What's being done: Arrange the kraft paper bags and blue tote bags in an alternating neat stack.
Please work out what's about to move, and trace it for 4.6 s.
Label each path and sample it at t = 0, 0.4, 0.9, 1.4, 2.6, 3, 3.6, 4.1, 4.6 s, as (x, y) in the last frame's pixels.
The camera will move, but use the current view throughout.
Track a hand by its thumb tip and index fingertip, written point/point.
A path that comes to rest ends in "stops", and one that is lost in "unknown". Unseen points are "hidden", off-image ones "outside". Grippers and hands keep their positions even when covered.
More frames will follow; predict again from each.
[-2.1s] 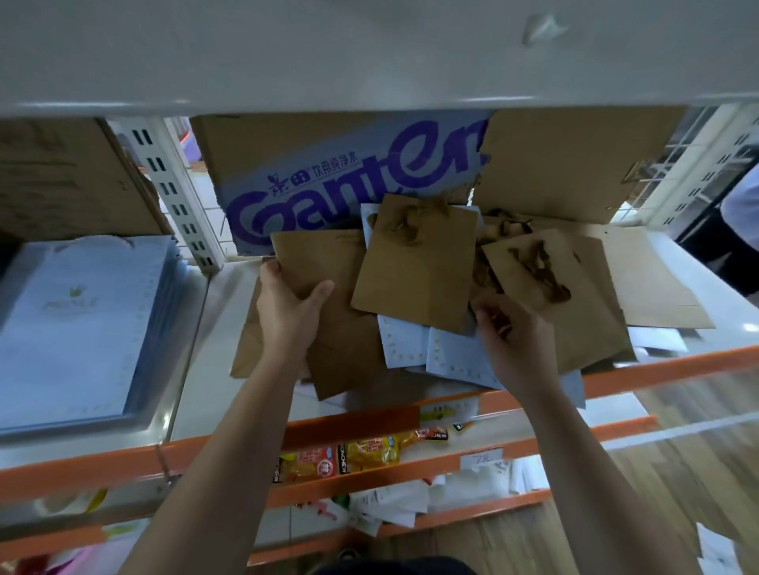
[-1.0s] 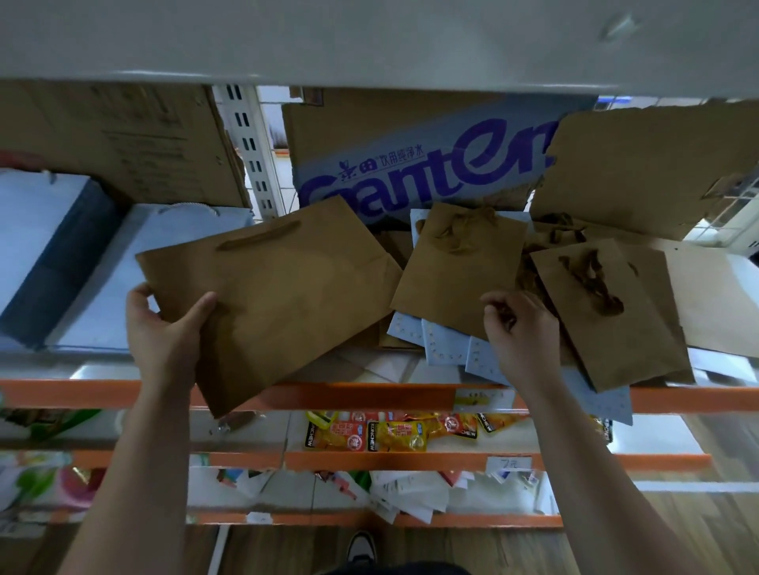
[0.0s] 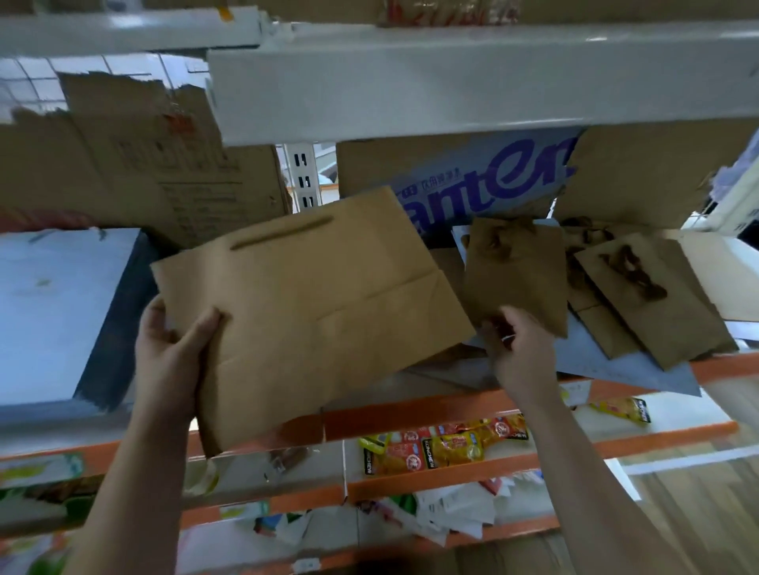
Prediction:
wide kraft bag with cord handle: (308, 314) (377, 334) (529, 304) (619, 304) (650, 295) (693, 307) (597, 374) (345, 489) (112, 530)
wide kraft bag without handles: (723, 273) (723, 273) (723, 273) (723, 273) outside outside (738, 266) (512, 304) (287, 322)
left hand: (214, 311)/(188, 290) (306, 318)/(285, 275) (469, 304)/(447, 266) (574, 298)/(537, 262) (627, 297)/(595, 259) (673, 313)/(637, 279) (576, 422)/(551, 402) outside outside
right hand: (487, 321)/(485, 318) (534, 327)/(513, 327) (706, 330)/(697, 316) outside outside outside outside (580, 332)/(591, 327) (351, 364)/(358, 352)

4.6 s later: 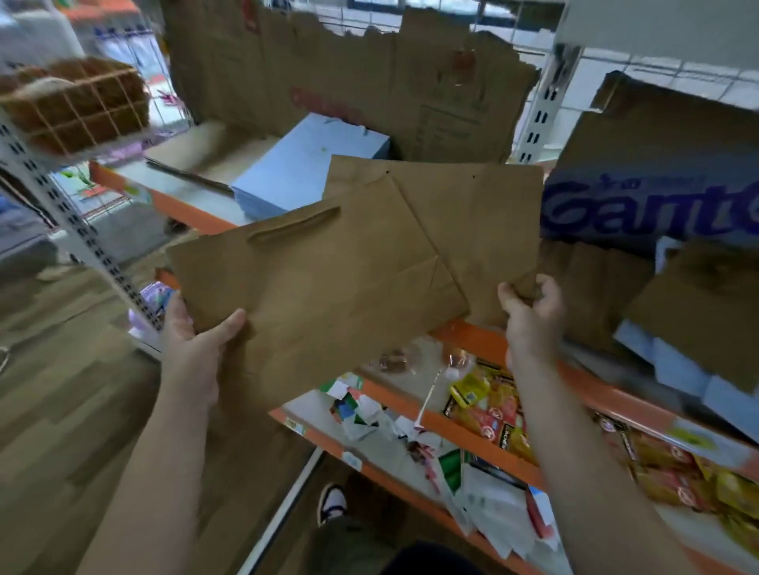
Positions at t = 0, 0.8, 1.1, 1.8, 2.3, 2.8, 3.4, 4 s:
wide kraft bag with cord handle: (320, 290) (213, 167) (191, 152) (165, 137) (162, 141) (170, 147) (218, 153) (194, 136)
wide kraft bag without handles: (468, 231) (311, 121) (275, 114) (239, 137) (239, 142) (238, 143) (245, 146) hidden
left hand: (245, 314)/(215, 283) (150, 176)/(131, 152) (142, 163)/(129, 140) (129, 141)/(119, 119) (133, 141)/(121, 119) (137, 144)/(128, 122) (186, 135)/(180, 131) (165, 164)/(165, 135)
right hand: (502, 284)/(513, 278) (334, 148)/(336, 146) (293, 135)/(292, 127) (222, 167)/(245, 152) (209, 179)/(242, 172) (210, 177)/(247, 170) (220, 193)/(241, 177) (220, 192)/(240, 177)

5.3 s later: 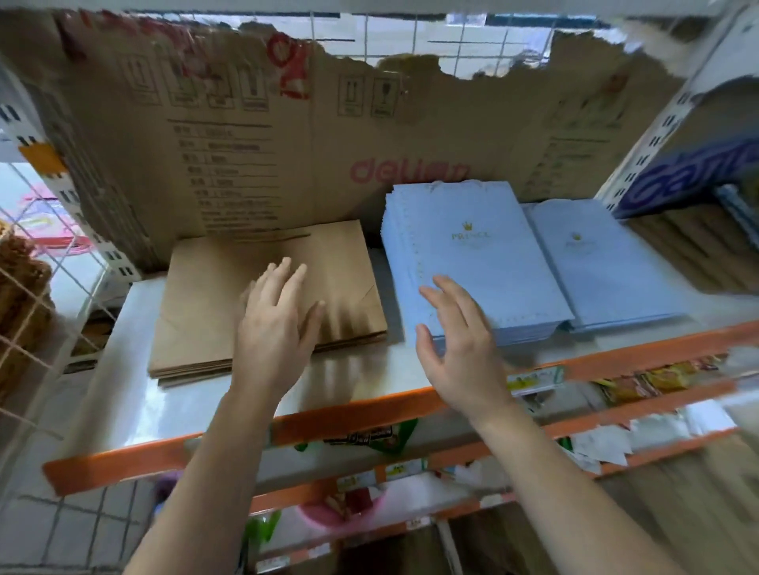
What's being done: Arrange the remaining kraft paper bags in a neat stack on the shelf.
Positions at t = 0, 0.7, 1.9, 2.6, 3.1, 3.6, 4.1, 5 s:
blue Prince bag with hanging handle: hidden hidden hidden outside outside outside (748, 232) outside
left hand: (315, 301)/(298, 274) (741, 332)/(711, 299) outside/(738, 249) outside outside (755, 251)/(741, 260) (741, 247)/(716, 249) outside
right hand: (422, 325)/(424, 289) outside outside outside outside outside outside outside

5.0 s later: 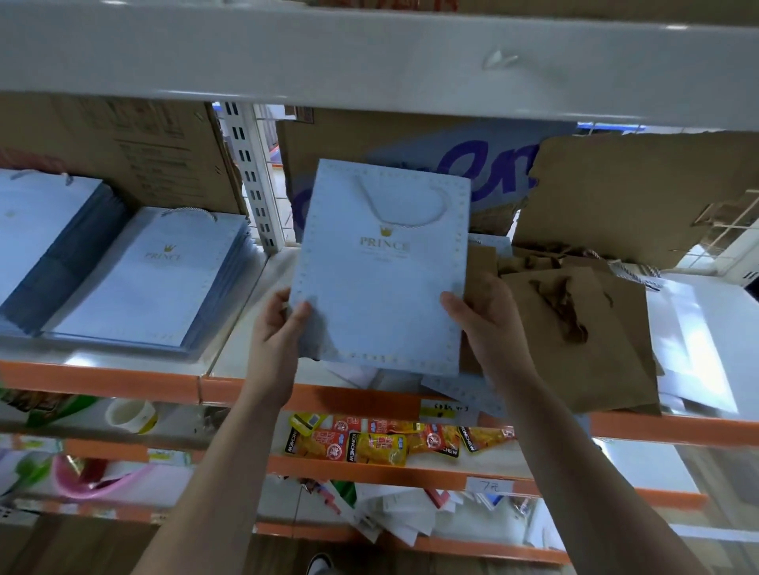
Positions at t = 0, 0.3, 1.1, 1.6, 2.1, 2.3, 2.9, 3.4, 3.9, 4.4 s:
blue Prince bag with hanging handle: (382, 267) (473, 308) (491, 306) (460, 302) (403, 299) (366, 289) (288, 314) (287, 324) (251, 284) (193, 269)
blue Prince bag: (492, 243) (492, 243) (371, 266) (290, 281) (193, 290) (156, 280) (142, 274) (154, 270) (114, 265) hidden
left hand: (308, 302)/(312, 295) (357, 299)/(362, 304) (328, 270)/(333, 289) (218, 285)/(211, 296) (109, 303)/(112, 313) (91, 284)/(93, 301) (117, 277)/(92, 282) (115, 273)/(90, 276) (71, 282)/(81, 266) (47, 310)/(60, 295)
right hand: (443, 296)/(452, 279) (519, 318)/(523, 305) (539, 320)/(542, 310) (508, 309)/(510, 296) (445, 298)/(447, 289) (396, 290)/(399, 283) (300, 317)/(303, 308) (294, 327)/(298, 317) (247, 280)/(273, 272) (186, 270)/(209, 244)

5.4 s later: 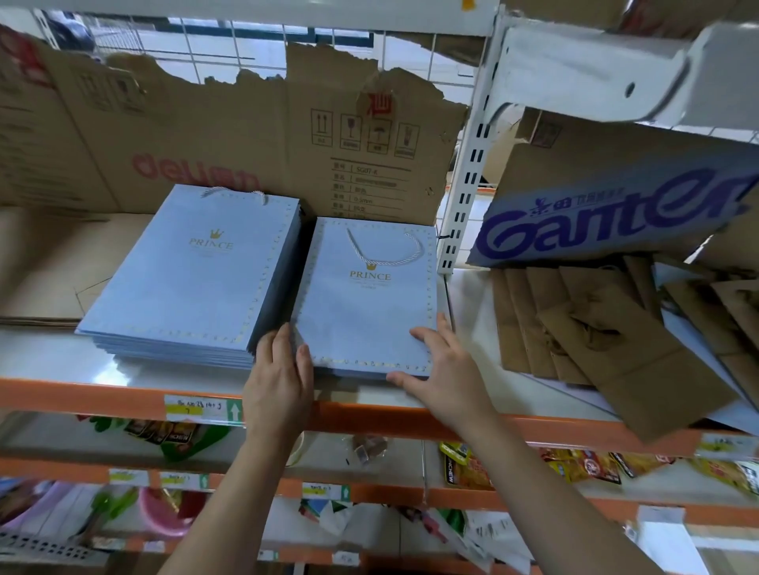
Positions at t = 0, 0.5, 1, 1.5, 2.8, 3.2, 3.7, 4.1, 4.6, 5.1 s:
wide kraft bag with punched holes: (508, 322) (508, 322) (508, 322) (524, 304) (424, 267) (405, 283) (537, 267) (677, 293) (698, 312) (688, 318)
wide kraft bag with folded base: (528, 322) (528, 322) (528, 322) (528, 322) (528, 322) (528, 322) (528, 322) (528, 322) (530, 295) (518, 301)
left hand: (304, 345)/(290, 329) (395, 335)/(378, 313) (562, 351)/(545, 329) (549, 342)/(505, 330) (361, 292)/(351, 287) (328, 314)/(325, 312) (431, 291)/(438, 290) (524, 317)/(521, 318) (547, 304)/(546, 317) (532, 296)/(533, 295)
right hand: (388, 374)/(409, 326) (463, 342)/(468, 317) (682, 369)/(680, 355) (734, 351)/(725, 337) (649, 334)/(644, 318) (619, 333)/(612, 318) (640, 298)/(636, 281) outside outside outside

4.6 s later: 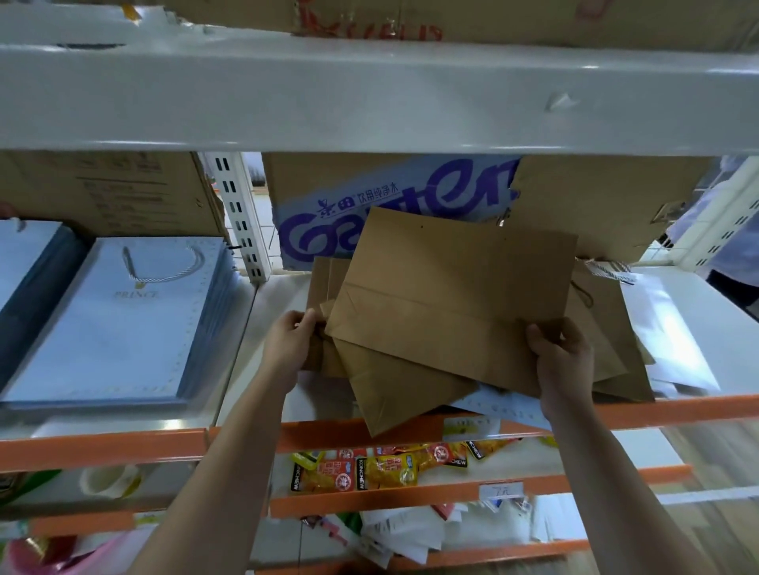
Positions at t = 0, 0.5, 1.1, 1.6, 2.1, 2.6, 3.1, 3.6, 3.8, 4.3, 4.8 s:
wide kraft bag with punched holes: (451, 299) (448, 305) (410, 300) (312, 314) (41, 367) outside outside outside outside outside outside
wide kraft bag with folded base: (320, 296) (305, 304) (244, 309) (74, 361) outside outside outside outside outside outside outside
left hand: (311, 306)/(320, 318) (293, 300)/(298, 298) (187, 317)/(185, 307) outside outside outside outside outside outside outside outside
right hand: (531, 325)/(531, 326) (528, 330)/(529, 332) (493, 315)/(495, 316) (403, 324)/(407, 314) (150, 383)/(168, 365) outside outside outside outside outside outside

